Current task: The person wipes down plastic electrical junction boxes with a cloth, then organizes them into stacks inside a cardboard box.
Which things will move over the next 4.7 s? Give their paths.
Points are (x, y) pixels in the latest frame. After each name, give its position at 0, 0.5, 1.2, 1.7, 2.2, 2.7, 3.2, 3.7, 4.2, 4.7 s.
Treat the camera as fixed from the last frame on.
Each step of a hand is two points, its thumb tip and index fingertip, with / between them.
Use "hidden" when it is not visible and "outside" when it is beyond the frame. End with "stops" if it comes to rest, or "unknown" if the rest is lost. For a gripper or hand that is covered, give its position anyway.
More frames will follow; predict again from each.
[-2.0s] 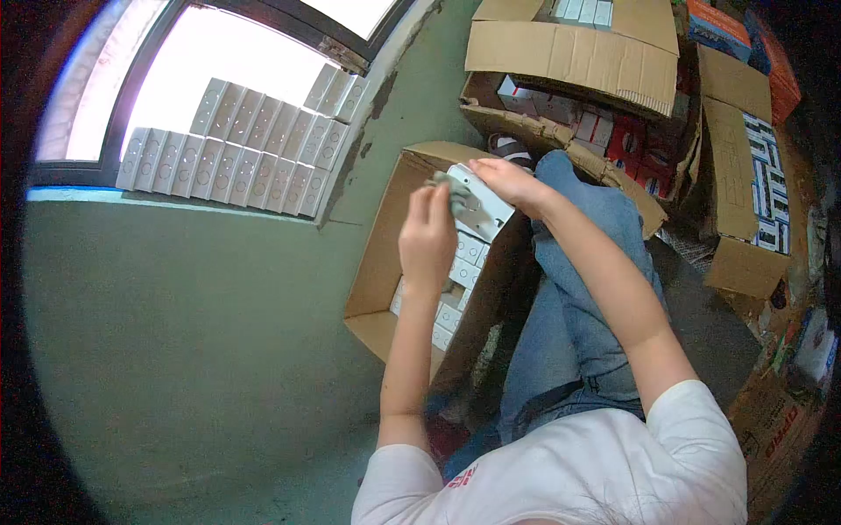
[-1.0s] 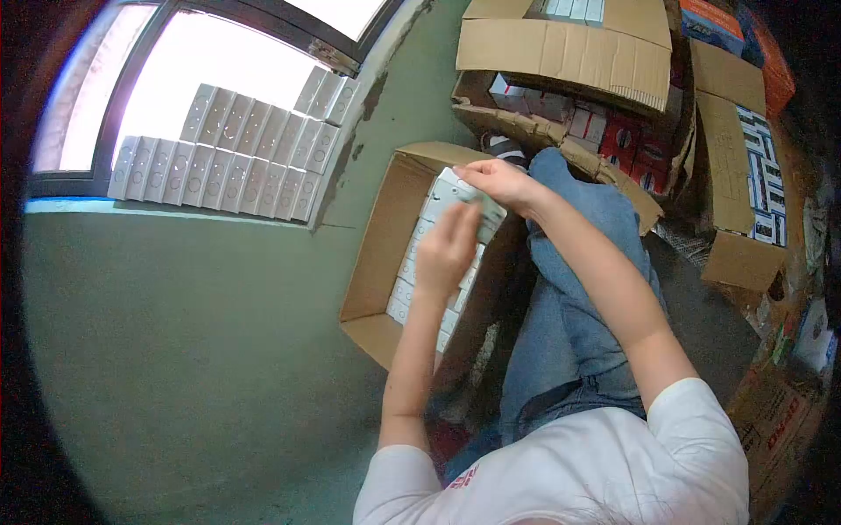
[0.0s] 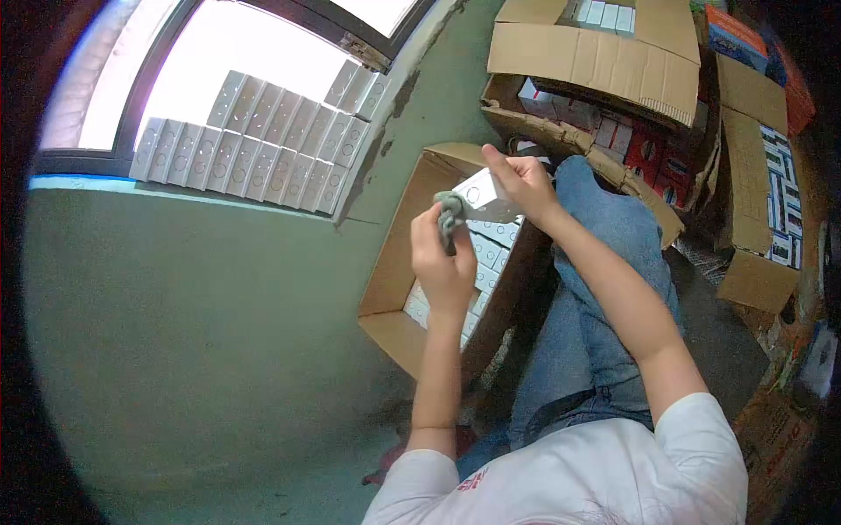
green cloth: (449, 215) (483, 218) (469, 212) (455, 214) (468, 234) (444, 239) (479, 246) (520, 215) (503, 213) (472, 207)
white plastic junction box: (484, 197) (485, 205) (478, 202) (483, 210) (499, 177) (474, 209) (494, 186) (499, 184) (500, 180) (504, 178)
left hand: (460, 224)/(446, 206) (487, 230)/(471, 210) (474, 222)/(460, 206) (459, 221)/(445, 203) (471, 232)/(465, 221) (447, 232)/(442, 225) (488, 247)/(470, 236) (524, 223)/(508, 208) (509, 212)/(494, 198) (482, 201)/(468, 196)
right hand: (484, 154)/(499, 192) (475, 172)/(497, 198) (468, 185)/(492, 202) (475, 173)/(493, 207) (513, 137)/(482, 153) (471, 183)/(464, 196) (505, 145)/(467, 164) (524, 157)/(486, 168) (521, 155)/(476, 168) (515, 153)/(478, 161)

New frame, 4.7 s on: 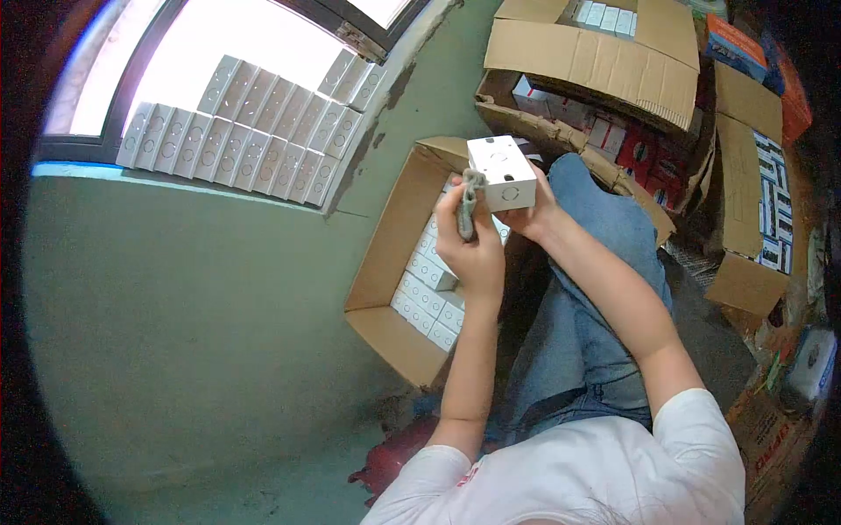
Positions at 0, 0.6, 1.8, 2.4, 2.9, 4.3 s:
green cloth: (469, 201) (531, 212) (490, 217) (520, 253) (504, 221) (517, 221)
white plastic junction box: (501, 173) (486, 187) (490, 193) (494, 189) (492, 197) (493, 197)
left hand: (480, 195)/(466, 189) (534, 227)/(522, 207) (490, 240)/(489, 208) (519, 263)/(518, 244) (506, 242)/(499, 220) (510, 238)/(508, 211)
right hand: (513, 148)/(476, 154) (500, 155)/(462, 171) (489, 157)/(475, 161) (486, 156)/(463, 155) (479, 167)/(470, 163) (478, 166)/(471, 156)

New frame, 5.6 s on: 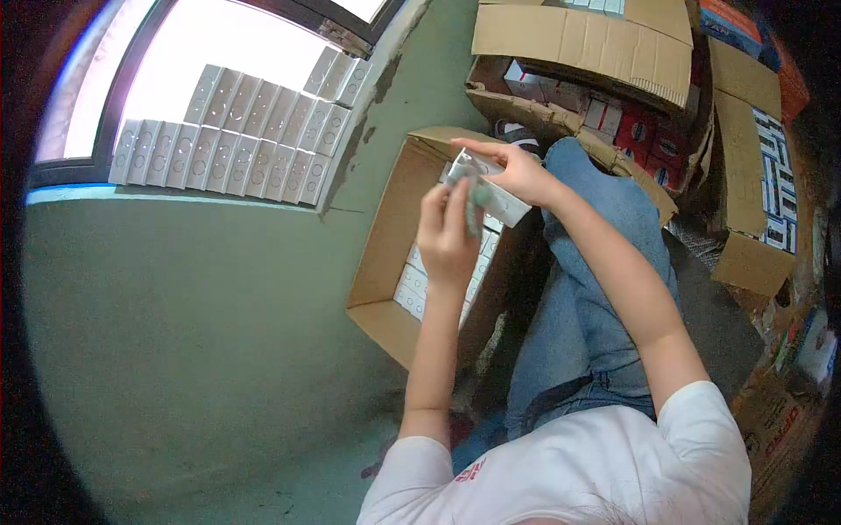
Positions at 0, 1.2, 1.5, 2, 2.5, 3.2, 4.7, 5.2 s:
green cloth: (473, 197) (502, 219) (453, 216) (463, 204) (487, 216) (499, 218) (508, 212) (499, 186)
white plastic junction box: (489, 189) (481, 171) (472, 188) (472, 185) (483, 186) (479, 172) (475, 170) (472, 164)
left hand: (475, 210)/(467, 183) (498, 226)/(496, 199) (461, 218)/(445, 198) (466, 225)/(473, 205) (494, 232)/(500, 218) (495, 234)/(497, 203) (497, 223)/(502, 197) (512, 192)/(486, 166)
right hand: (470, 183)/(453, 143) (481, 168)/(476, 146) (465, 178)/(452, 163) (457, 169)/(457, 163) (467, 157)/(468, 179) (479, 132)/(469, 157) (493, 127)/(468, 158) (500, 131)/(474, 156)

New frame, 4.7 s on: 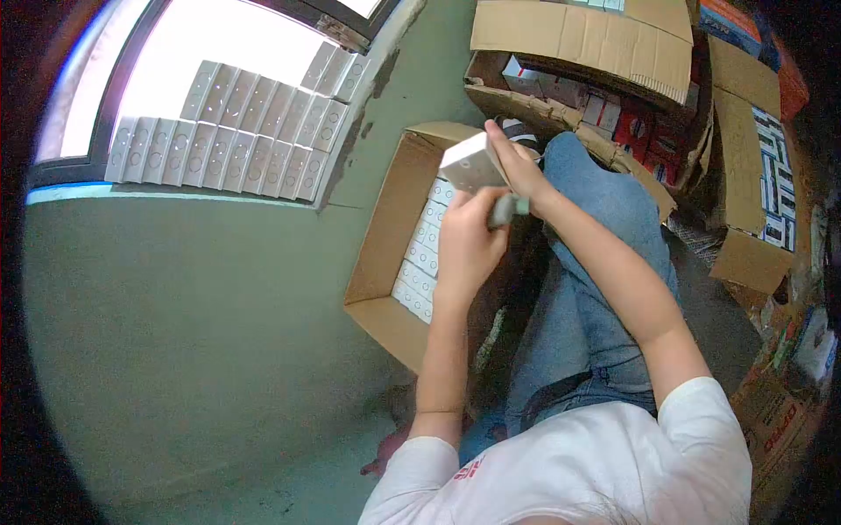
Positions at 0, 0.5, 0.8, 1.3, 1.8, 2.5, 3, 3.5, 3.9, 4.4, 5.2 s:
green cloth: (507, 207) (499, 181) (481, 193) (455, 205) (461, 210) (478, 211) (478, 210) (457, 209) (467, 212) (481, 218) (401, 216)
white plastic junction box: (474, 165) (471, 159) (455, 165) (452, 168) (459, 182) (462, 180) (465, 170) (449, 184) (457, 180) (463, 178) (436, 191)
left hand: (497, 219)/(502, 192) (511, 187)/(486, 161) (472, 208)/(479, 175) (452, 217)/(439, 186) (459, 217)/(459, 196) (478, 220)/(478, 202) (473, 220)/(480, 191) (466, 213)/(464, 190) (477, 223)/(477, 193) (473, 232)/(478, 197) (409, 223)/(391, 207)
right hand: (492, 122)/(467, 153) (500, 126)/(473, 151) (484, 117)/(461, 156) (474, 148)/(458, 147) (465, 155)/(463, 158) (469, 154)/(462, 164) (477, 147)/(462, 162) (459, 161)/(451, 183) (467, 150)/(455, 175) (469, 156)/(462, 173) (428, 188)/(437, 172)

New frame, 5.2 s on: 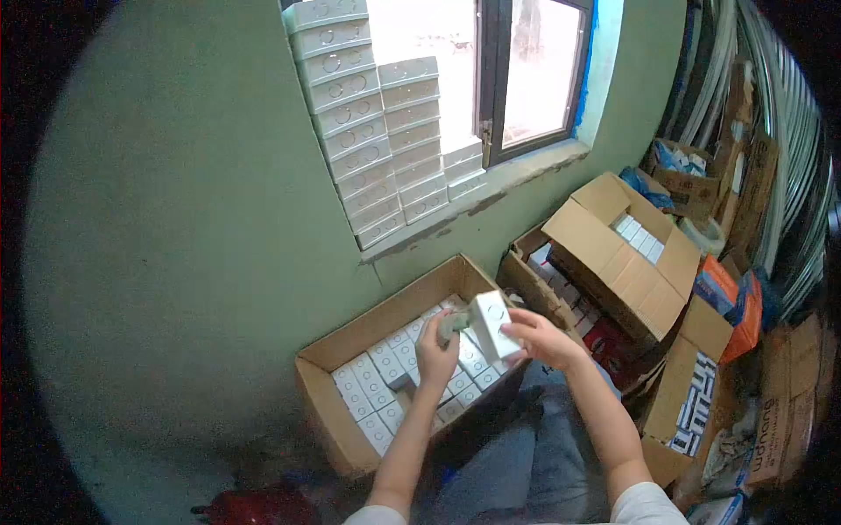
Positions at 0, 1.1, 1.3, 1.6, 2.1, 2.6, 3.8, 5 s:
green cloth: (452, 325) (482, 352) (483, 352) (482, 349) (326, 341) (352, 333) (542, 363) (518, 341)
white plastic junction box: (495, 325) (409, 46) (408, 43) (399, 50) stops
white plastic junction box: hidden (410, 407) (410, 407) (410, 407) (410, 407) (415, 411) (533, 314) (511, 329)
left hand: (453, 335)/(450, 314) (480, 361)/(483, 338) (480, 361)/(483, 338) (477, 360)/(480, 332) (324, 348)/(331, 345) (348, 339)/(352, 336) (525, 368)/(537, 343) (507, 351)/(518, 324)
right hand: (505, 322)/(499, 311) (394, 56)/(387, 35) (388, 49)/(383, 40) (407, 60)/(397, 35) (420, 395)/(418, 392) (424, 417)/(427, 406) (563, 295)/(530, 307) (546, 309)/(514, 325)

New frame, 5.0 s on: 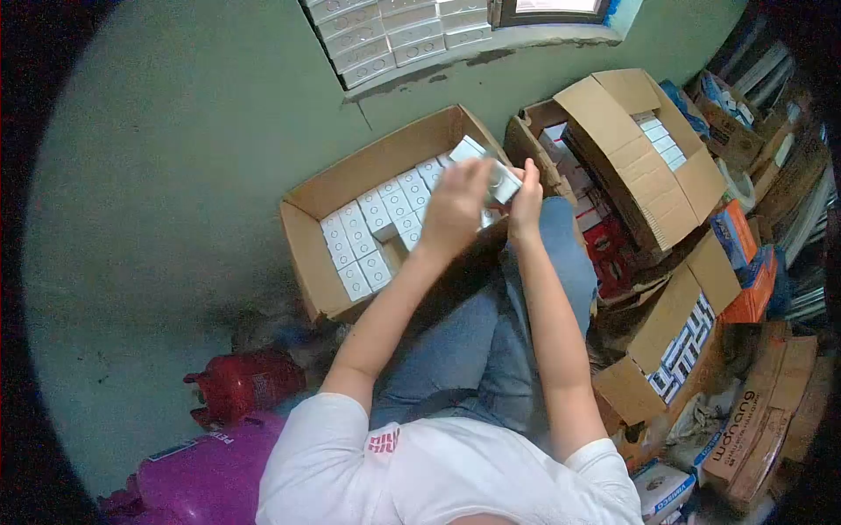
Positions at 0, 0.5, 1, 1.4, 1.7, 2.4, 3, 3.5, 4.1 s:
green cloth: (489, 181) (478, 175) (501, 193) (507, 198) (501, 200) (506, 201) (462, 161) (501, 196) (475, 170)
white plastic junction box: (486, 171) (486, 171) (475, 164) (470, 171) (472, 170) (482, 166) (486, 173) (493, 160) (504, 156)
left hand: (477, 192)/(490, 160) (468, 203)/(479, 162) (477, 208)/(498, 171) (491, 212)/(507, 185) (479, 202)/(496, 175) (482, 209)/(503, 187) (460, 186)/(467, 147) (483, 212)/(503, 184) (472, 183)/(480, 153)
right hand: (533, 161)/(496, 173) (532, 160)/(500, 180) (512, 156)/(496, 173) (505, 164)/(480, 167) (507, 159)/(480, 167) (518, 154)/(485, 159) (513, 159)/(485, 170) (528, 155)/(498, 158) (540, 155)/(507, 154)

